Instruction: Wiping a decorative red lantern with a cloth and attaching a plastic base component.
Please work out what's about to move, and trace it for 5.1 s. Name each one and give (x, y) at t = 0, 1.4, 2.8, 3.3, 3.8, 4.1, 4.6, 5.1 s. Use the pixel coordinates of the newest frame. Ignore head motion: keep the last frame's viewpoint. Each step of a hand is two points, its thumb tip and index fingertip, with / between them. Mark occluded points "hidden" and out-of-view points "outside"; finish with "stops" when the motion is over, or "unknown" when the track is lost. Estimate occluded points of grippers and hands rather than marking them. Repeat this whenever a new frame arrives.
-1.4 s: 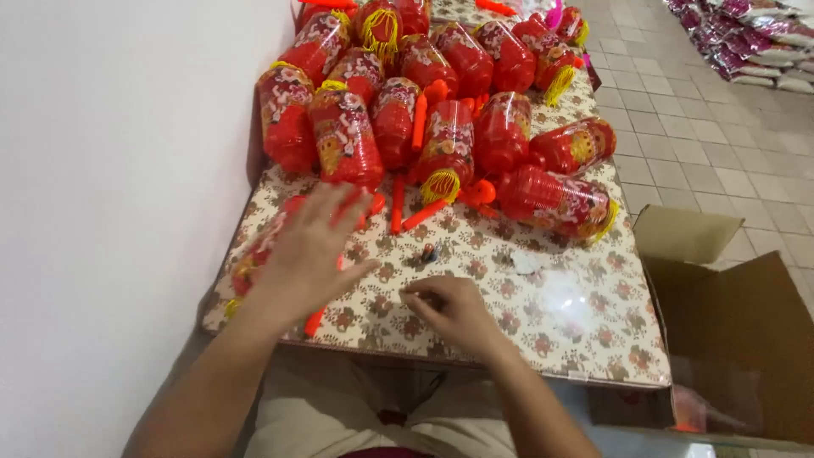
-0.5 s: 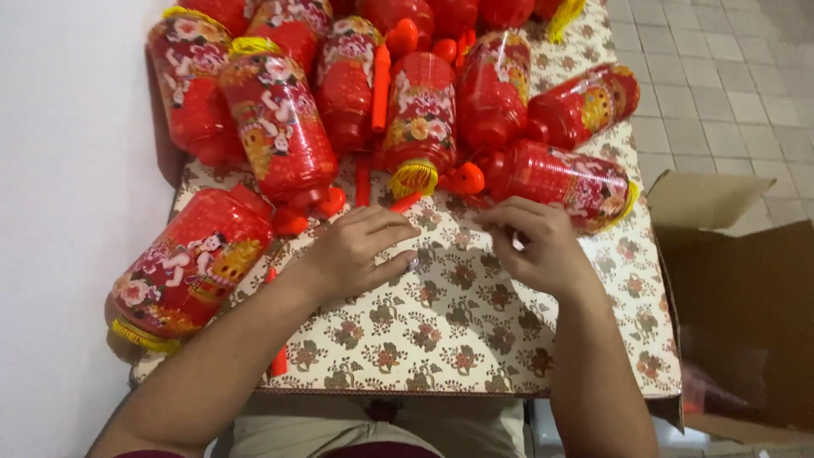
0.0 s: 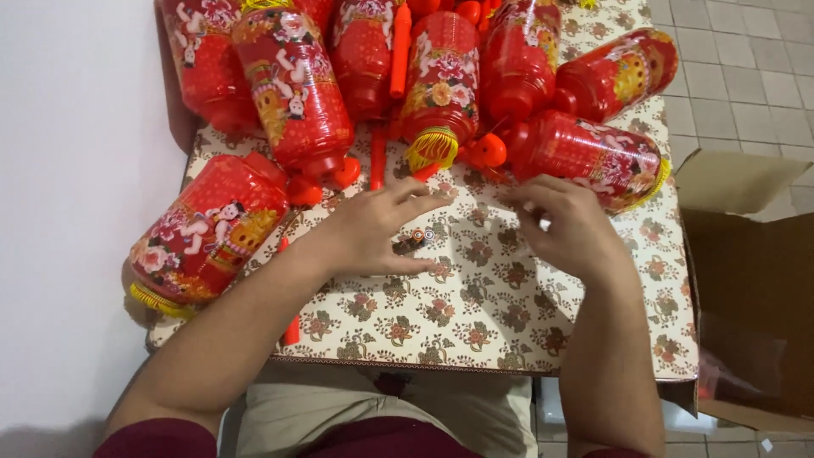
red floral lantern with yellow tassel: (210, 232) (210, 257) (196, 247) stops
red plastic lantern handle: (291, 321) (403, 187) (432, 218) (432, 208) (446, 198) stops
small white wiping cloth: (539, 221) (495, 170) (482, 188) (470, 182) (443, 209) (440, 213) (436, 209) (453, 201)
left hand: (433, 271)/(450, 203) (408, 230)/(405, 192) (399, 249)/(435, 208) (391, 240)/(440, 183) (387, 208)/(445, 192) (386, 204)/(441, 187) (374, 214)/(447, 185) (375, 211)/(438, 181)
right hand: (518, 214)/(502, 201) (506, 194)/(502, 189) (459, 191)/(462, 181) (452, 188)/(448, 177) (423, 222)/(428, 207) (416, 223)/(419, 221) (422, 221)/(416, 215) (435, 208)/(427, 200)

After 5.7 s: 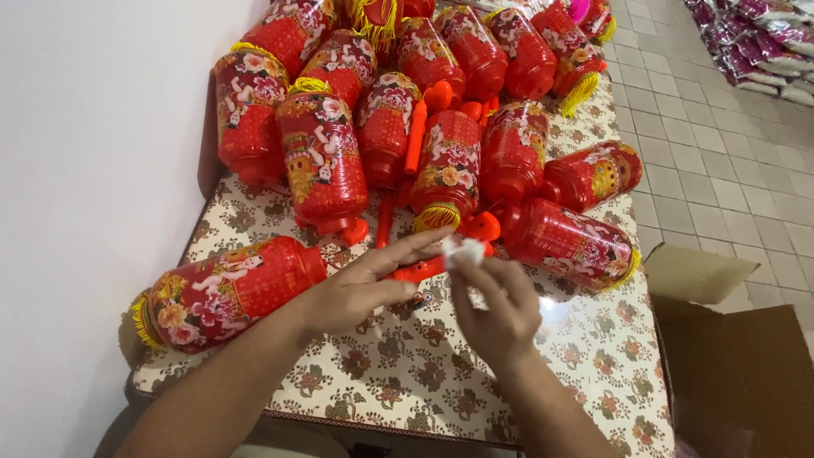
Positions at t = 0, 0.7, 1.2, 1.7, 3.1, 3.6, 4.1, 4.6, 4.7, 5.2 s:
red plastic lantern handle: (432, 266) (437, 257) (426, 268) (423, 273) (421, 269) (406, 285) (415, 276) (414, 281) (416, 281) (424, 293)
small white wiping cloth: (463, 252) (443, 257) (454, 248) (440, 253) (457, 247) (446, 280) (459, 279) (442, 283) (443, 283) (439, 291)
left hand: (411, 294)/(450, 231) (418, 295)/(435, 240) (401, 305)/(429, 254) (403, 317)/(424, 238) (405, 288)/(435, 253) (403, 298)/(434, 265) (402, 290)/(410, 271) (412, 291)/(416, 279) (410, 290)/(415, 279) (419, 298)/(416, 302)
right hand: (462, 269)/(453, 260) (437, 274)/(434, 265) (448, 264)/(447, 250) (432, 275)/(437, 260) (452, 262)/(454, 250) (426, 291)/(437, 262) (446, 285)/(449, 263) (443, 293)/(435, 272) (443, 292)/(437, 273) (435, 300)/(426, 283)

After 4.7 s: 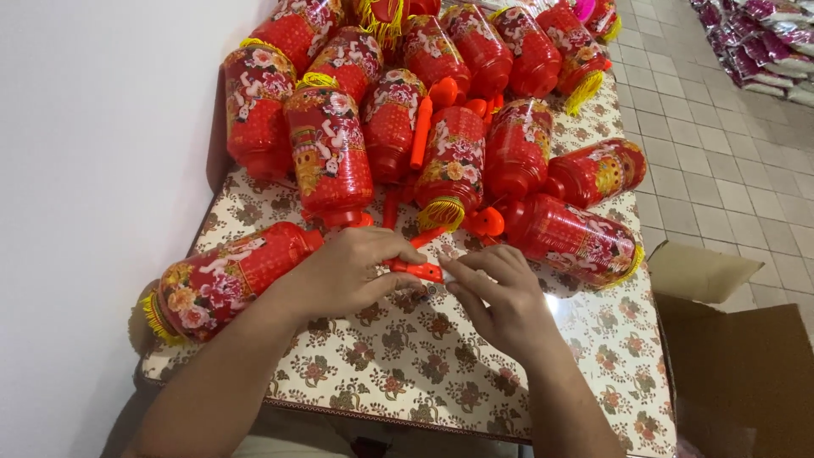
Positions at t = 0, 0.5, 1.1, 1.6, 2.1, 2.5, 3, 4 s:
red plastic lantern handle: (422, 271) (431, 283) (430, 276) (423, 275) (427, 273) (434, 273) (441, 262) (438, 263)
small white wiping cloth: (449, 274) (444, 282) (451, 277) (440, 277) (440, 276) (446, 273) (475, 269) (471, 269)
left hand: (417, 279)/(421, 269) (425, 287)/(423, 291) (425, 292)/(435, 265) (431, 294)/(424, 280) (432, 284)/(421, 276) (434, 284)/(421, 273) (417, 261)/(406, 258) (416, 255)/(400, 261)
right hand: (449, 283)/(443, 264) (441, 291)/(432, 274) (450, 288)/(439, 264) (438, 287)/(436, 264) (435, 282)/(436, 261) (443, 279)/(441, 255) (473, 274)/(467, 255) (468, 274)/(464, 259)

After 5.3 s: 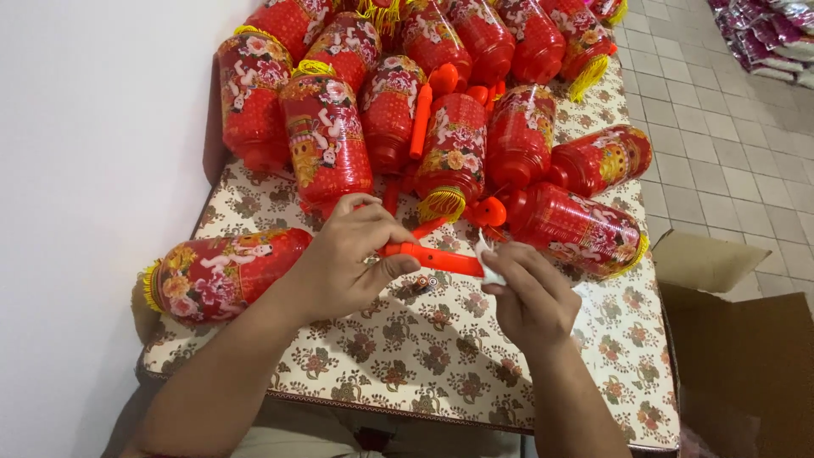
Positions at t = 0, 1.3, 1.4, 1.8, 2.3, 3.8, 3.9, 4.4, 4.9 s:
red floral lantern with yellow tassel: (232, 274) (232, 274) (232, 274) (237, 269) (241, 259) (245, 260) (245, 260) (244, 285) (306, 307)
red plastic lantern handle: (439, 260) (465, 251) (463, 250) (467, 248) (462, 242) (438, 267) (437, 268) (469, 270) (480, 277)
small white wiping cloth: (488, 262) (489, 226) (476, 259) (452, 279) (525, 227) (450, 261) (448, 260) (486, 266) (509, 278)
left hand: (421, 266)/(416, 249) (443, 282)/(432, 260) (445, 284)/(432, 263) (442, 285)/(434, 264) (435, 271)/(426, 251) (428, 267)/(438, 260) (425, 269)/(437, 259) (397, 308)/(394, 245) (399, 313)/(436, 321)
right hand: (479, 284)/(479, 259) (498, 257)/(493, 249) (464, 263)/(461, 265) (442, 275)/(449, 268) (506, 240)/(529, 233) (448, 267)/(443, 246) (448, 272)/(442, 244) (469, 287)/(473, 256) (487, 292)/(496, 273)

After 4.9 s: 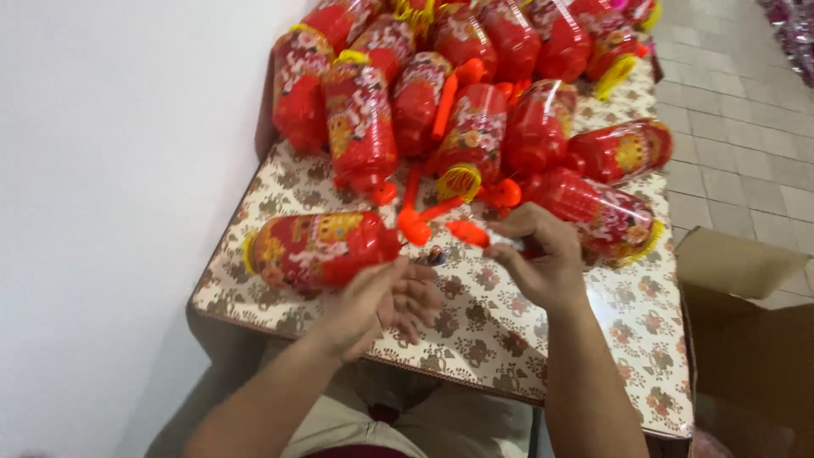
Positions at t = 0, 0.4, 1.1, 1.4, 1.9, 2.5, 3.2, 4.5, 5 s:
red floral lantern with yellow tassel: (322, 249) (287, 248) (301, 188) (299, 182) (307, 187) (309, 190) (315, 186) (294, 201) (293, 210)
red plastic lantern handle: (478, 237) (466, 284) (390, 283) (391, 289) (400, 284) (404, 295) (404, 304) (413, 280) (417, 295)
small white wiping cloth: (505, 238) (494, 273) (468, 239) (418, 212) (434, 211) (402, 234) (391, 226) (409, 205) (409, 222)
left hand: (402, 259)/(437, 276) (363, 215)/(410, 214) (381, 212)/(406, 211) (379, 206)/(412, 193) (393, 199)/(416, 161) (376, 194)/(419, 170) (373, 193)/(423, 171) (375, 205)/(423, 177) (382, 204)/(428, 186)
right hand: (484, 250)/(493, 234) (471, 289)/(475, 272) (449, 247)/(442, 236) (424, 222)/(415, 210) (440, 223)/(435, 212) (409, 244)/(400, 238) (391, 251)/(391, 231) (406, 236)/(405, 220) (409, 235)/(397, 235)

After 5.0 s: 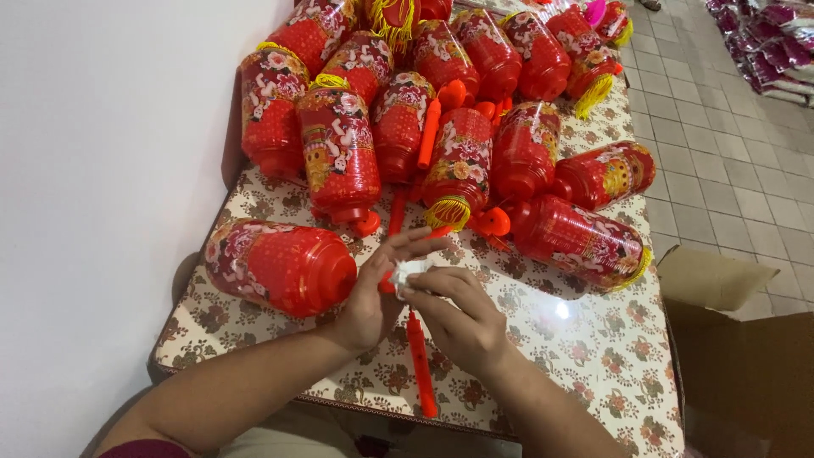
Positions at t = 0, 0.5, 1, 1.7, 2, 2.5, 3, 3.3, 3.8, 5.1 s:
red plastic lantern handle: (418, 352) (428, 353) (428, 358) (434, 367) (434, 366) (439, 369) (440, 370) (440, 370) (434, 355) (443, 363)
left hand: (378, 254)/(426, 228) (377, 261)/(431, 237) (382, 257)/(436, 243) (388, 257)/(445, 252) (384, 258)/(442, 247) (387, 262)/(447, 257) (390, 270)/(445, 255) (387, 268)/(443, 254) (375, 268)/(431, 238) (385, 275)/(437, 245)
right hand: (409, 288)/(397, 291) (418, 282)/(404, 278) (391, 295)/(397, 293) (400, 294)/(400, 299) (396, 294)/(395, 298) (397, 293)/(398, 297) (389, 297)/(395, 286) (397, 294)/(397, 291) (415, 286)/(401, 290) (417, 285)/(411, 290)

